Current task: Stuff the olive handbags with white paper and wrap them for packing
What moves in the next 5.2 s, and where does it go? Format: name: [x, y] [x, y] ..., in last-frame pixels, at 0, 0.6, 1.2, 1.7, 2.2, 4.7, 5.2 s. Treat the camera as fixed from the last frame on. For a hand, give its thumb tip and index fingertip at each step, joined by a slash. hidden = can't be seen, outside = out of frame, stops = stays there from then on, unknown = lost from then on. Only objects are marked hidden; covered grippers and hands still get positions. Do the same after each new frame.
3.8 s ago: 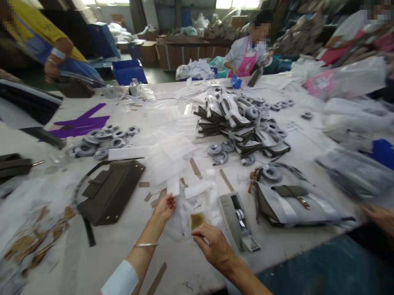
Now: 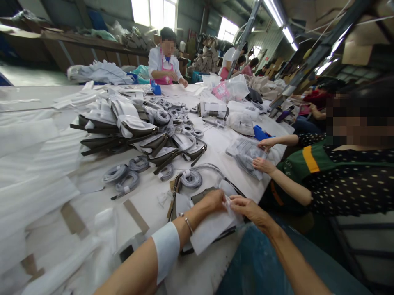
folded white foam strip: [212, 225] [214, 213] [213, 206] [219, 208] [221, 208] [212, 214] hidden
right hand: [230, 205]/[229, 209] [230, 204]/[229, 196] [224, 196]/[223, 187] [203, 220]/[196, 203] [212, 211]/[204, 202] [227, 198]/[229, 193] unknown

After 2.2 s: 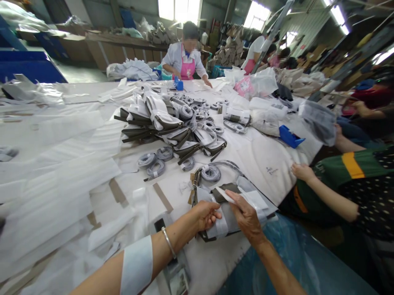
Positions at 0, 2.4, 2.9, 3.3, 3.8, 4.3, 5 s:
folded white foam strip: [241, 202] [230, 207] hidden hidden hidden [201, 244] [201, 244]
right hand: [232, 203]/[225, 194] [246, 194]/[248, 191] unknown

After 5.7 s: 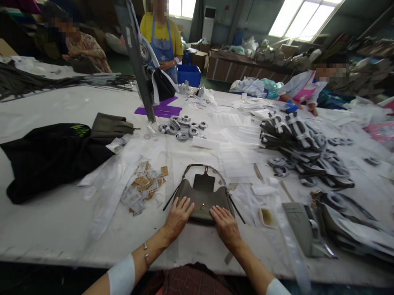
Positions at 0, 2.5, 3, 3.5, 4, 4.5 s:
wide white foam sheet: hidden [237, 160] [237, 160] [237, 166] [213, 200] [203, 203]
wide white foam sheet: hidden hidden hidden hidden [263, 143] [277, 154]
right hand: [218, 218]/[210, 210] [242, 157]/[240, 150] [232, 156]/[234, 151] [235, 159]/[231, 156] [216, 218]/[201, 212] [207, 222]/[200, 216]

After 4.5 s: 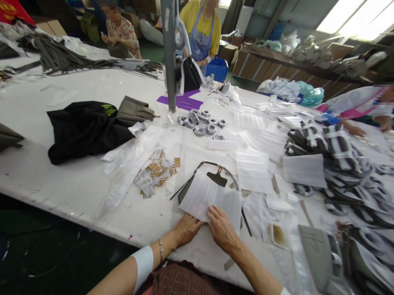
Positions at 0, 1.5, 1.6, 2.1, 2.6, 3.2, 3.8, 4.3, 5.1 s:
wide white foam sheet: [211, 202] [211, 202] [211, 202] [212, 200] [211, 201] [210, 207] [210, 209] [208, 211] [206, 208]
left hand: [200, 225]/[208, 217] [209, 206]/[209, 204] [208, 204]/[209, 204] [207, 203]/[211, 204] [209, 196]/[213, 191] [211, 191]/[208, 192] [211, 190]/[210, 191] [199, 187]/[205, 186] [211, 214]/[213, 211]
right hand: [212, 222]/[206, 214] [213, 204]/[212, 204] [213, 205]/[212, 205] [215, 198]/[213, 201] [214, 193]/[213, 189] [214, 190]/[216, 196] [222, 187]/[224, 181] [216, 195]/[216, 195] [218, 197]/[216, 195]

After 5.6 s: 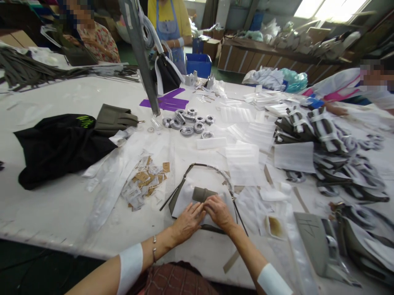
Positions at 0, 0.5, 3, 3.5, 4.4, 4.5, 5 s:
folded white foam strip: [211, 143] [211, 143] [209, 141] [202, 197] [212, 217] [210, 216] [207, 216]
right hand: [207, 205]/[204, 205] [206, 212]/[200, 209] [214, 143]/[209, 141] [214, 205]/[207, 199] [211, 235]/[207, 217] [211, 235]/[207, 216] [212, 235]/[212, 220]

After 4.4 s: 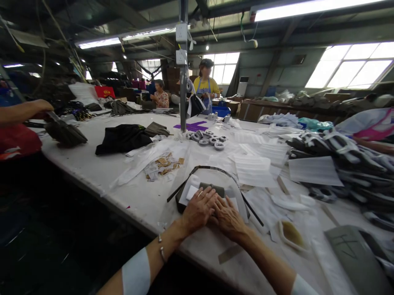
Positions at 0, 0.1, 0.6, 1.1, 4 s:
right hand: [209, 217]/[208, 199] [209, 217]/[208, 198] [210, 218]/[212, 202] [265, 250]/[257, 241] unknown

